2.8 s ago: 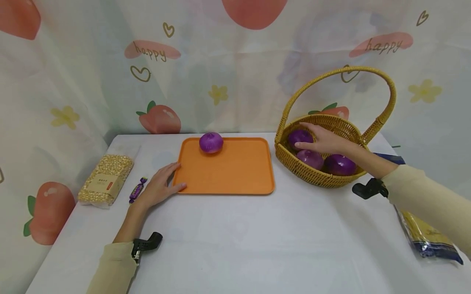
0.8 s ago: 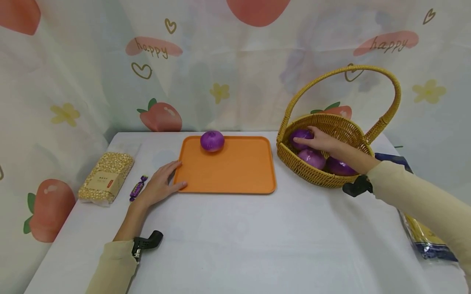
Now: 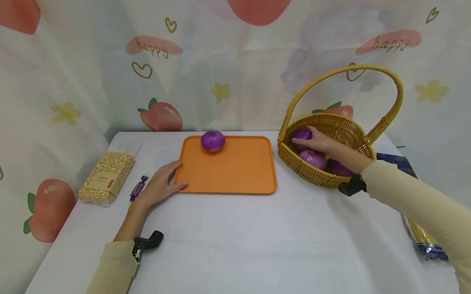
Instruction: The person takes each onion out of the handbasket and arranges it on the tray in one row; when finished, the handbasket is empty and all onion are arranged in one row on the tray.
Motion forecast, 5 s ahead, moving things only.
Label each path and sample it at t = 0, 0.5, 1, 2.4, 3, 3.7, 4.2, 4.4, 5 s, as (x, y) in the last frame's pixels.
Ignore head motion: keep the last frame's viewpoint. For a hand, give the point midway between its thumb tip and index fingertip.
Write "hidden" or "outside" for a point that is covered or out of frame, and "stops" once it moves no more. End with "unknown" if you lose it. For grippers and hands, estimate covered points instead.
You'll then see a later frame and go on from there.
dark purple onion: (301, 138) (301, 138) (301, 138) (302, 138) (302, 138) (303, 136) (309, 126) (312, 123) (315, 125)

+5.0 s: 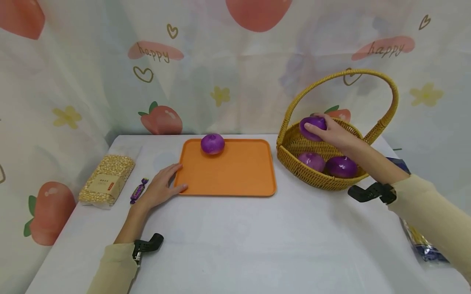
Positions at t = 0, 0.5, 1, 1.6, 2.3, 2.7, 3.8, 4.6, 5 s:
dark purple onion: (313, 128) (313, 135) (308, 140) (306, 144) (305, 148) (302, 150) (284, 153) (270, 152) (265, 151)
right hand: (318, 120) (319, 125) (314, 130) (311, 134) (309, 140) (304, 144) (287, 145) (271, 145) unknown

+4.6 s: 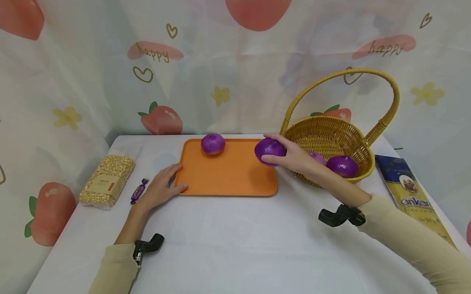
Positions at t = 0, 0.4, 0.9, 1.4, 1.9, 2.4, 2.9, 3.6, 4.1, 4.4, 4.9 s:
dark purple onion: (270, 152) (266, 151) (260, 150) (255, 148) (253, 146) (254, 141) (252, 140) (250, 142) (246, 142) stops

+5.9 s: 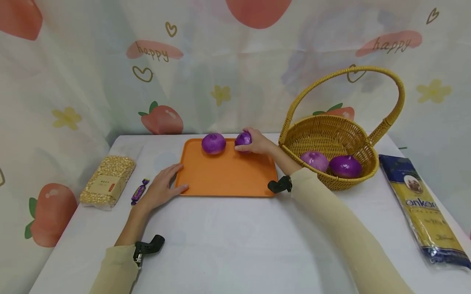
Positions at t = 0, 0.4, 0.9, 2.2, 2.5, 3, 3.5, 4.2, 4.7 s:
right hand: (248, 139) (249, 138) (253, 133) (253, 134) (253, 137) (254, 138) (256, 138) (264, 143) (274, 144)

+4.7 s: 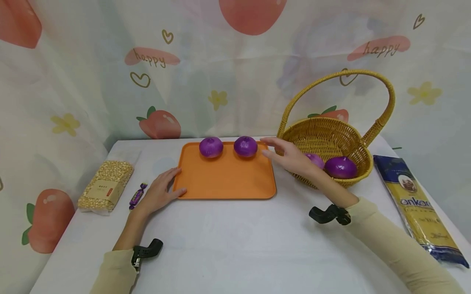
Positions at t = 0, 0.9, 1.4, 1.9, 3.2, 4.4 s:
right hand: (270, 146) (283, 152) (292, 153) (305, 152) (306, 152) (304, 158)

